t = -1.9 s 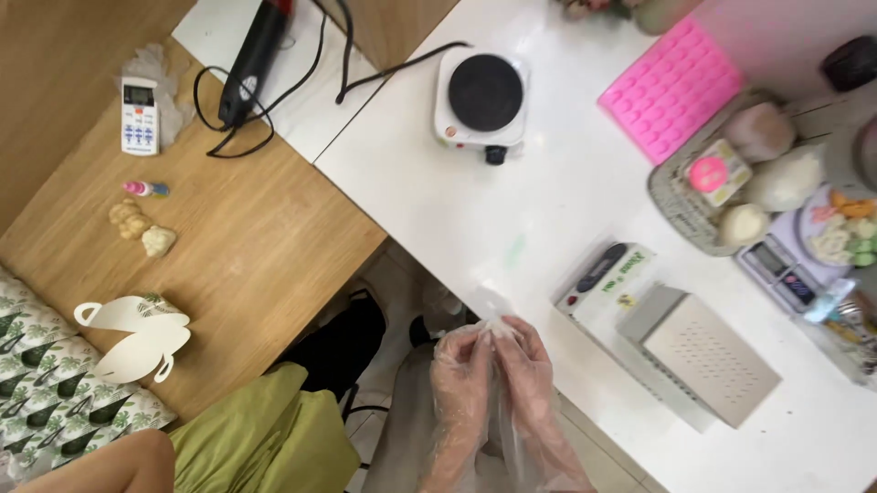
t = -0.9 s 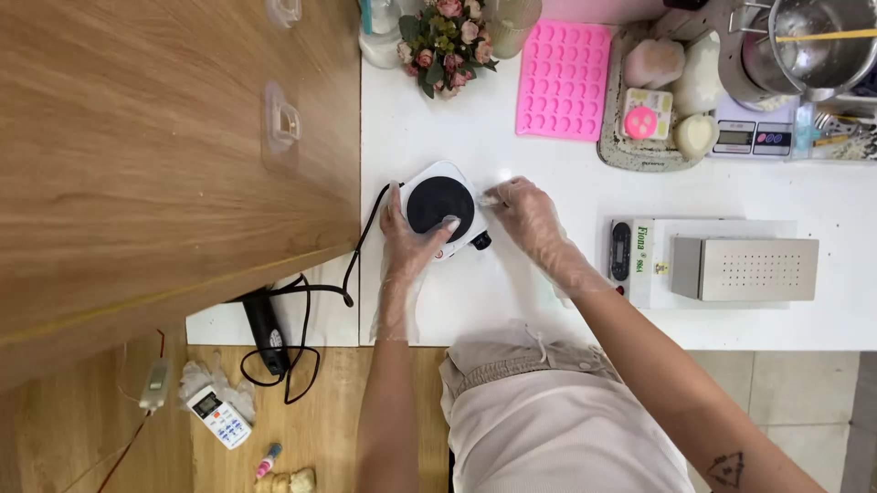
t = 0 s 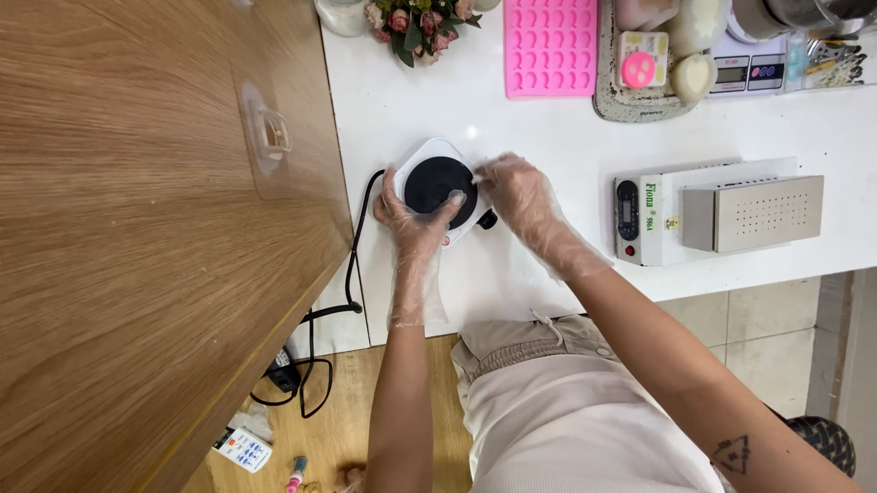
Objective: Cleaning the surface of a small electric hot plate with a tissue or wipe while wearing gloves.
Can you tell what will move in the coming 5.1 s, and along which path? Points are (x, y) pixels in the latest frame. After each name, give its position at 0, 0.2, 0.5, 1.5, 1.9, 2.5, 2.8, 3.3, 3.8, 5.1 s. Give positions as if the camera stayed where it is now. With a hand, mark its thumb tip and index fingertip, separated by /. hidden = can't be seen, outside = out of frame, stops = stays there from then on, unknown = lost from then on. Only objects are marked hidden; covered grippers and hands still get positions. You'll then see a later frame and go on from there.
crumpled white tissue: (477, 178) (478, 182) (479, 185) (481, 197) (480, 169) (475, 190) (477, 183) (482, 181) (477, 176) (465, 218)
right hand: (486, 185)/(482, 178) (482, 187)/(481, 180) (484, 188)/(479, 180) (482, 198)/(483, 191) (485, 182)/(482, 174) (477, 193)/(483, 195) (480, 188)/(485, 188) (485, 186)/(490, 190) (481, 180)/(486, 187) (469, 220)/(471, 216)

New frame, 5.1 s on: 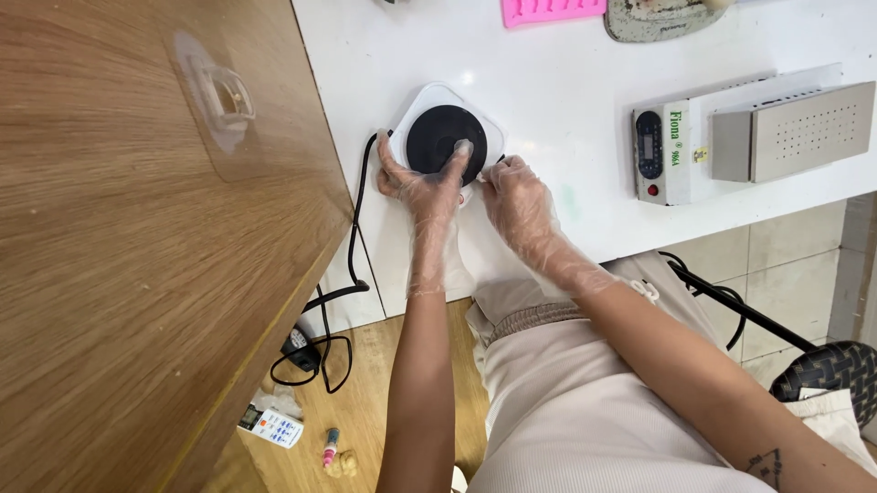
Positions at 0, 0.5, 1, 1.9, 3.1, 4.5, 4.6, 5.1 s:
crumpled white tissue: (482, 178) (471, 188) (498, 193) (552, 205) (569, 199) (512, 115) (512, 121) (511, 107)
small white electric hot plate with black burner: (445, 142) (442, 144) (444, 141) (451, 134) (451, 134) (456, 124) stops
left hand: (469, 145)/(380, 130) (465, 145)/(377, 136) (466, 146)/(376, 139) (429, 210)/(396, 208) (565, 205)/(557, 198) (461, 86)/(425, 70) stops
right hand: (487, 179)/(489, 175) (480, 188)/(483, 184) (469, 209)/(466, 204) (575, 202)/(550, 191) (583, 194)/(567, 186) (521, 117)/(517, 110) (520, 119)/(518, 116) (513, 106)/(511, 102)

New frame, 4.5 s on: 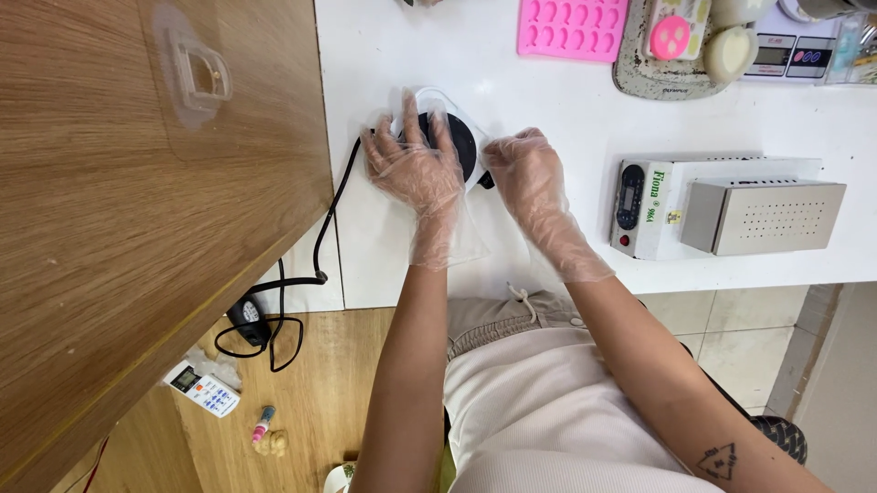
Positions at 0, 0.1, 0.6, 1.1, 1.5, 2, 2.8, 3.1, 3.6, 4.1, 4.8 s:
crumpled white tissue: (484, 155) (482, 161) (483, 148) (485, 140) (482, 138) (484, 133) (483, 130) (483, 147) (489, 133) (485, 147) (484, 135)
right hand: (492, 158)/(490, 151) (489, 161)/(488, 157) (485, 147)/(485, 143) (492, 144)/(493, 140) (490, 137)/(498, 135) (491, 134)/(497, 135) (486, 131)/(492, 131) (488, 142)/(493, 143) (494, 139)/(498, 145) (487, 146)/(498, 149) (487, 143)/(493, 145)

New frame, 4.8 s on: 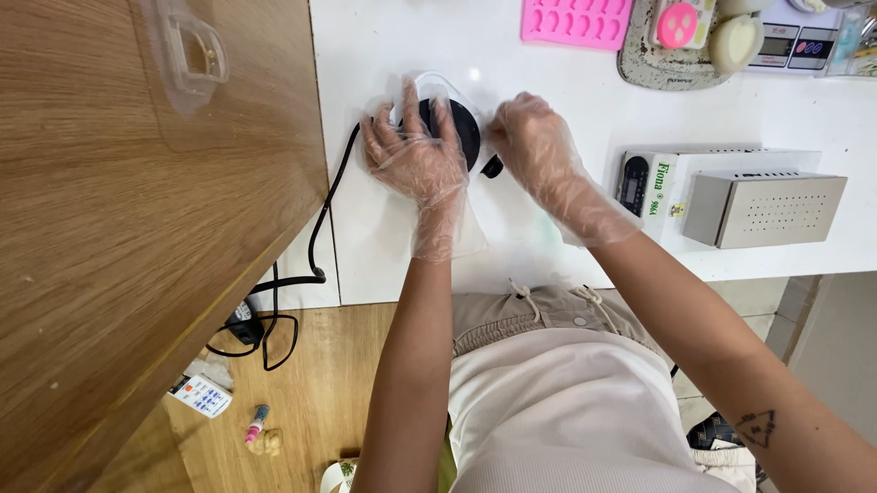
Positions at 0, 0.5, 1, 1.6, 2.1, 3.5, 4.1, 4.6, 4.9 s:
crumpled white tissue: (489, 129) (489, 147) (495, 129) (493, 133) (487, 139) (487, 138) (490, 134) (493, 135) (486, 104)
right hand: (492, 137)/(498, 139) (498, 140)/(504, 150) (504, 117)/(511, 126) (492, 140)/(499, 139) (493, 136)/(498, 135) (493, 146)/(494, 127) (498, 144)/(491, 126) (500, 144)/(495, 127) (498, 110)/(492, 97)

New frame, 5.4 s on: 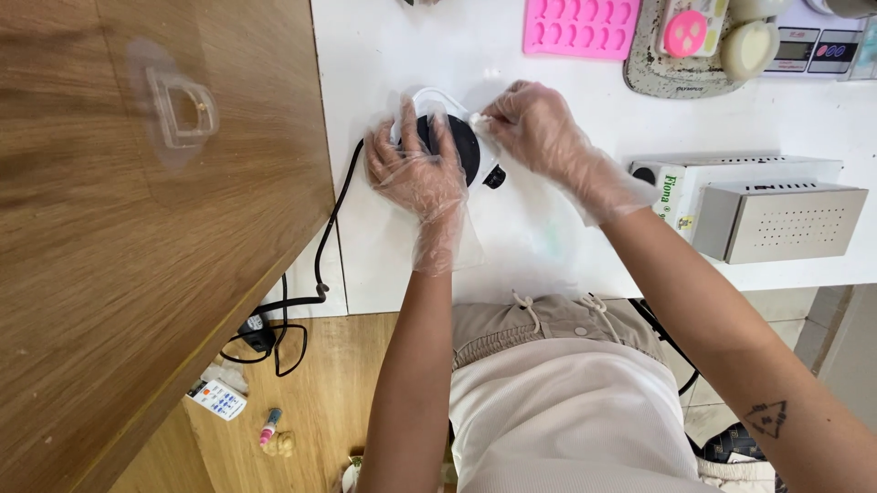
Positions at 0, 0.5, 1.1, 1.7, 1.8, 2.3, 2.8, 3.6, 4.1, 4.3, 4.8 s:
crumpled white tissue: (478, 123) (485, 150) (489, 146) (486, 129) (482, 122) (493, 145) (606, 205) (590, 259) (463, 159) (460, 159) (455, 158)
small white electric hot plate with black burner: (440, 151) (435, 148) (439, 149) (441, 148) (443, 150) (443, 154) (456, 164) (456, 164) (401, 183) (405, 175) (404, 175)
left hand: (439, 119)/(405, 104) (436, 118)/(403, 102) (438, 118)/(405, 102) (440, 117)/(406, 102) (440, 118)/(407, 103) (439, 118)/(411, 107) (551, 213)/(535, 180) (588, 265)/(584, 230) (420, 175)/(322, 168) (425, 170)/(332, 157) (421, 172)/(329, 157)
right hand: (487, 128)/(488, 122) (490, 157)/(494, 145) (492, 147)/(494, 139) (490, 140)/(495, 135) (486, 133)/(491, 129) (502, 144)/(507, 145) (620, 210)/(599, 206) (596, 271)/(587, 244) (459, 161)/(476, 161) (470, 178)/(472, 176) (456, 171)/(473, 167)

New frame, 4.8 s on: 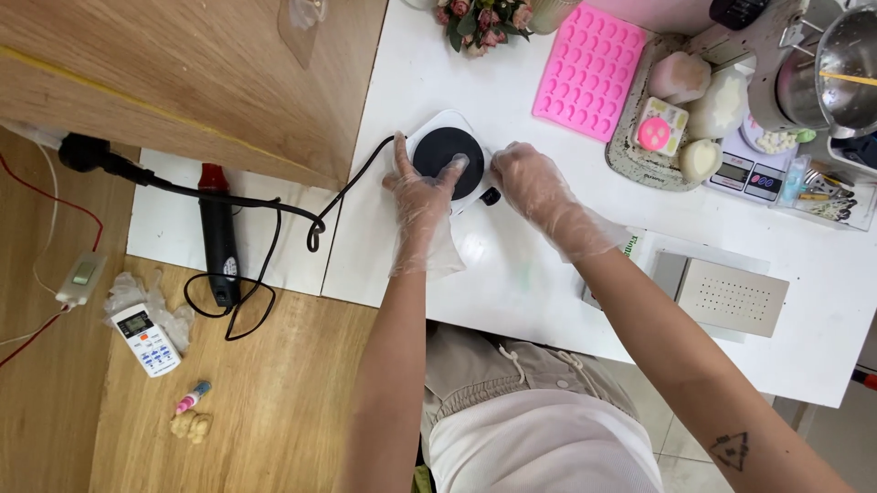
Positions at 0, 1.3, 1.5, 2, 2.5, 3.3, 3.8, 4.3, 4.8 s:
crumpled white tissue: (491, 163) (486, 188) (487, 186) (490, 179) (480, 191) stops
left hand: (463, 162)/(392, 133) (466, 164)/(398, 131) (465, 163)/(397, 130) (463, 162)/(395, 130) (464, 163)/(395, 130) (460, 161)/(391, 128) (461, 162)/(392, 131) (461, 162)/(389, 130) (460, 160)/(370, 160)
right hand: (489, 172)/(502, 175) (507, 188)/(493, 183) (508, 177)/(497, 174) (499, 187)/(492, 173) (483, 192)/(489, 188) (485, 188)/(479, 180) (487, 191)/(483, 181) (485, 185)/(490, 181) (480, 184)/(488, 184)

